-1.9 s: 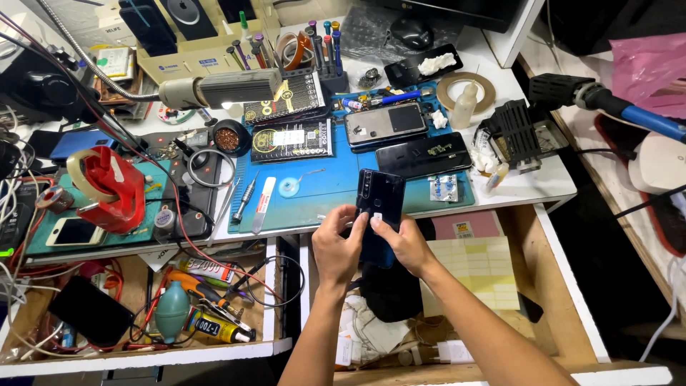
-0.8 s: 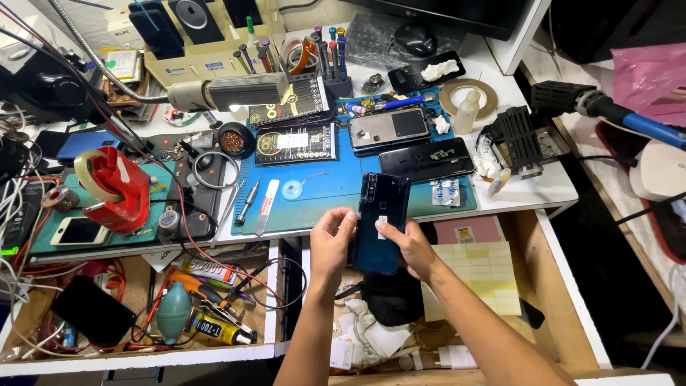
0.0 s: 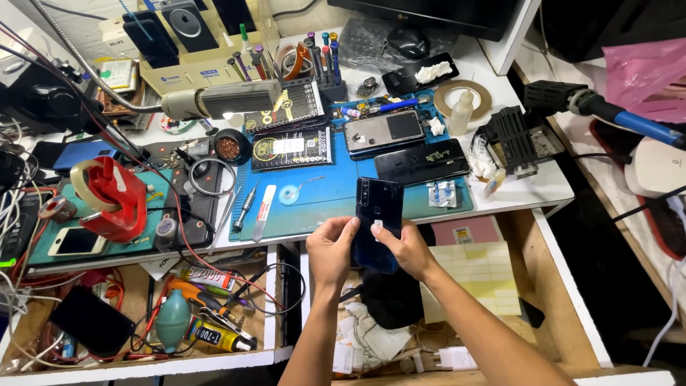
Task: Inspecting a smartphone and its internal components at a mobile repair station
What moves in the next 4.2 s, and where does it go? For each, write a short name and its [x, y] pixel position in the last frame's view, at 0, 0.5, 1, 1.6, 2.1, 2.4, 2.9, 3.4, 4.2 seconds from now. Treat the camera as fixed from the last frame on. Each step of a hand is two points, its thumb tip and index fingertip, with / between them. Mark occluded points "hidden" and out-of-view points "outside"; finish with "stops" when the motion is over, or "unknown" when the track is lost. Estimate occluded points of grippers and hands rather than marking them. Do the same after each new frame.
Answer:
dark blue smartphone with white sticker: [378, 225] [382, 226] [384, 226] [386, 229] [403, 226] [388, 224] [389, 226] [390, 231] [392, 232]
left hand: [360, 220]/[357, 216] [352, 219]/[352, 218] [354, 219]/[353, 218] [350, 216]/[352, 207] [382, 233]/[374, 218] [370, 224]/[363, 216] [363, 222]/[365, 220] [365, 222]/[368, 221] [368, 224]/[371, 223]
right hand: [370, 226]/[370, 233] [374, 224]/[373, 226] [377, 222]/[378, 221] [377, 222]/[384, 218] [402, 217]/[393, 222] [377, 223]/[376, 217] [380, 225]/[378, 216] [383, 228]/[379, 218] [385, 233]/[380, 223]

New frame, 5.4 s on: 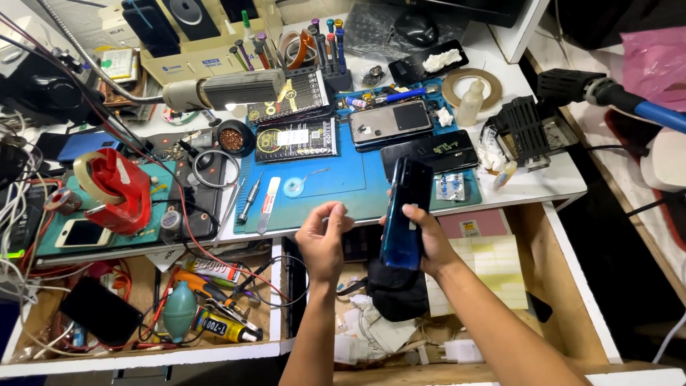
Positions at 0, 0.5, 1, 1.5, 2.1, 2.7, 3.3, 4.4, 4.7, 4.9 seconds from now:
dark blue smartphone with white sticker: [406, 214] [415, 206] [408, 210] [397, 217] [383, 227] [382, 227] [383, 229] [385, 226] [387, 225] [381, 229]
left hand: [338, 206]/[341, 205] [330, 212]/[333, 213] [322, 233]/[330, 221] [375, 199]/[377, 187] [358, 210]/[361, 205] [355, 209]/[361, 211] [357, 210]/[363, 213] [356, 209]/[362, 209] [366, 212]/[364, 203] [359, 211]/[360, 209]
right hand: [402, 207]/[390, 201] [400, 196]/[399, 197] [399, 203]/[397, 201] [386, 212]/[383, 210] [369, 229]/[370, 224] [371, 228]/[371, 226] [373, 229]/[371, 228] [374, 230]/[377, 230] [372, 219]/[376, 226] [372, 226]/[379, 236]

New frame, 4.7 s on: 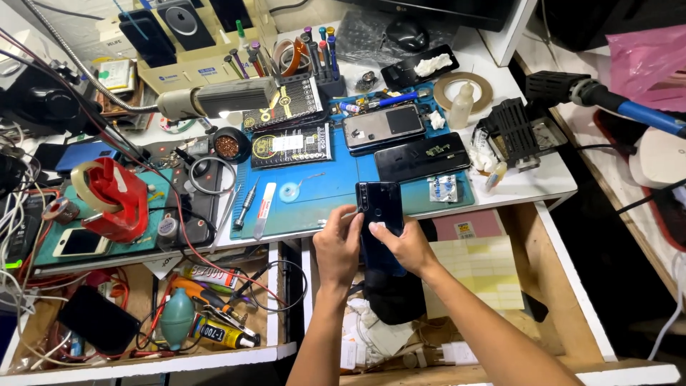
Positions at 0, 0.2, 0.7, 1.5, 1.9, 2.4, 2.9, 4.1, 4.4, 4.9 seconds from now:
dark blue smartphone with white sticker: [382, 227] [376, 232] [379, 229] [378, 230] [383, 234] [395, 231] [401, 221] [366, 240] [388, 189] [396, 194]
left hand: [361, 216]/[359, 206] [354, 214]/[355, 212] [348, 213]/[351, 212] [346, 214]/[350, 212] [351, 214]/[355, 215] [357, 214]/[362, 216] [309, 210]/[311, 211] [338, 213]/[336, 186] [352, 206]/[339, 188] [357, 218]/[357, 210]
right hand: [367, 221]/[371, 229] [367, 229]/[374, 239] [363, 224]/[367, 228] [367, 231]/[368, 229] [368, 229]/[366, 229] [391, 224]/[382, 221] [402, 209]/[384, 215] [415, 198]/[365, 233] [395, 217]/[376, 195] [385, 211]/[378, 203]

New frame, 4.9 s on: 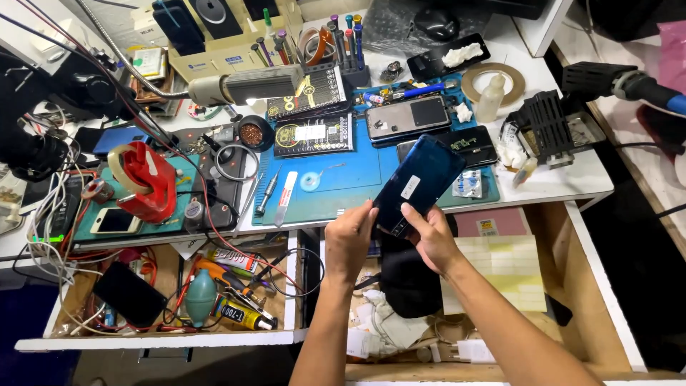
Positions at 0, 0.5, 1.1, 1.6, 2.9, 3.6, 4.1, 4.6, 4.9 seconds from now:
left hand: [375, 209]/[376, 202] [378, 209]/[379, 208] [377, 211]/[378, 209] [377, 210]/[378, 208] [379, 212]/[378, 209] [380, 214]/[379, 210] [374, 213]/[374, 220] [373, 215]/[372, 205] [379, 208]/[381, 204]
right hand: [404, 204]/[397, 196] [401, 201]/[398, 202] [403, 200]/[400, 199] [404, 200]/[400, 196] [401, 207]/[399, 208] [403, 201]/[400, 199] [398, 214]/[397, 221] [402, 201]/[397, 199] [408, 200]/[405, 198]

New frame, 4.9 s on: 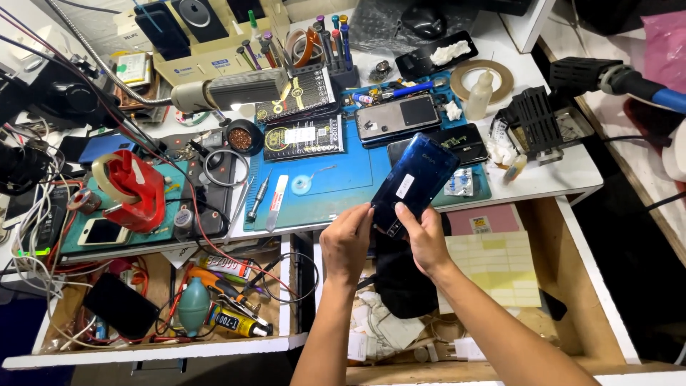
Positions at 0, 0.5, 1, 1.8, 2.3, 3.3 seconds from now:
left hand: [370, 210]/[372, 206] [361, 207]/[364, 208] [368, 217]/[369, 206] [353, 207]/[361, 206] [363, 210]/[366, 211] [343, 226]/[341, 218]
right hand: [398, 202]/[395, 199] [393, 201]/[390, 200] [396, 199]/[394, 197] [401, 201]/[395, 196] [395, 203]/[392, 197] [416, 192]/[409, 184]

